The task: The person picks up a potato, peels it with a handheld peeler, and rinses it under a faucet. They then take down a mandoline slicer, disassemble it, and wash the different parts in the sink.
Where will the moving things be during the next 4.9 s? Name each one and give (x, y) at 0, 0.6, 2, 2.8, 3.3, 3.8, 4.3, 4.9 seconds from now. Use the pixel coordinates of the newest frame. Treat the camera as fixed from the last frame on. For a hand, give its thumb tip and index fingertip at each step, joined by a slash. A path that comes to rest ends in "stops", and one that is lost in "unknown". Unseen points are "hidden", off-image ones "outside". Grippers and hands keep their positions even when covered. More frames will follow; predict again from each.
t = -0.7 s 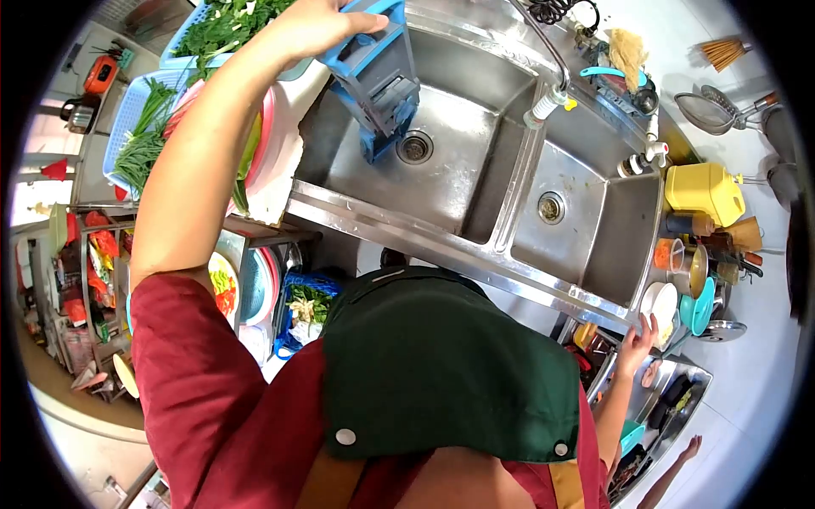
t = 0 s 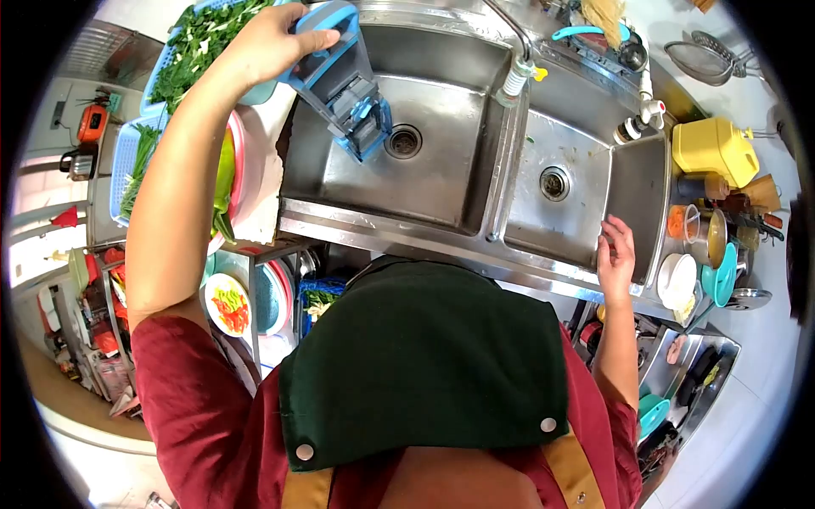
blue mandoline slicer body: (362, 125) (435, 111) (348, 78) (386, 116) (406, 104) (369, 97) (132, 84) (143, 33)
grey mandoline slide plate with blue handle: (331, 66) (366, 69) (388, 188) (525, 155) (544, 184) (578, 200) (566, 149) (576, 147)
left hand: (333, 39)/(313, 37) (373, 56)/(350, 38) (391, 225)/(384, 175) (376, 158)/(376, 134) (380, 128)/(397, 113) (323, 85)/(322, 81) (188, 144)/(160, 139) (151, 120)/(162, 94)
right hand: (605, 239)/(604, 224) (584, 233)/(583, 221) (408, 180)/(374, 137) (617, 166)/(624, 156) (627, 190)/(633, 185) (662, 218)/(671, 215) (672, 189)/(681, 180) (688, 194)/(684, 185)

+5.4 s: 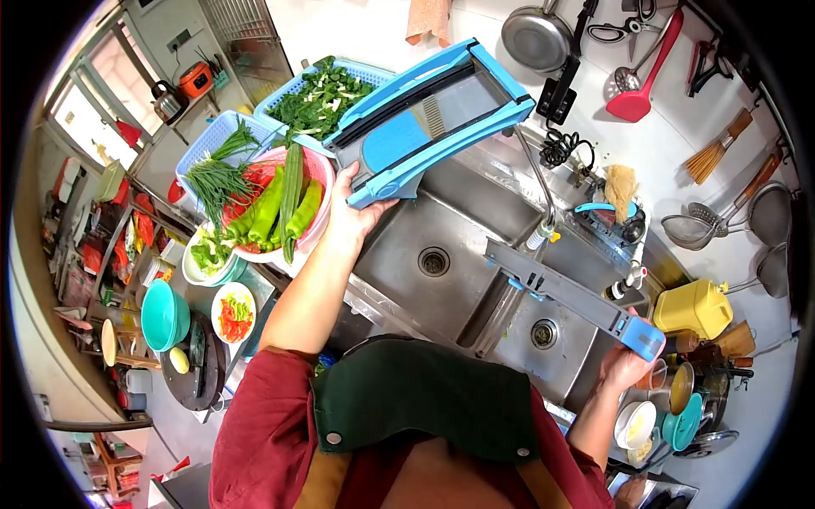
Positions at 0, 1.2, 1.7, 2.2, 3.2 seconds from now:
blue mandoline slicer body: (427, 123) (385, 240) (380, 234) (383, 241) (390, 254)
grey mandoline slide plate with blue handle: (573, 296) (456, 230) (419, 219) (407, 215) (388, 232)
left hand: (355, 163)/(379, 161) (399, 259)/(387, 249) (379, 239)/(380, 239) (374, 238)/(376, 235) (344, 209)/(360, 210)
right hand: (651, 332)/(647, 329) (494, 201)/(493, 193) (444, 190)/(443, 181) (434, 186)/(433, 177) (404, 240)/(399, 205)

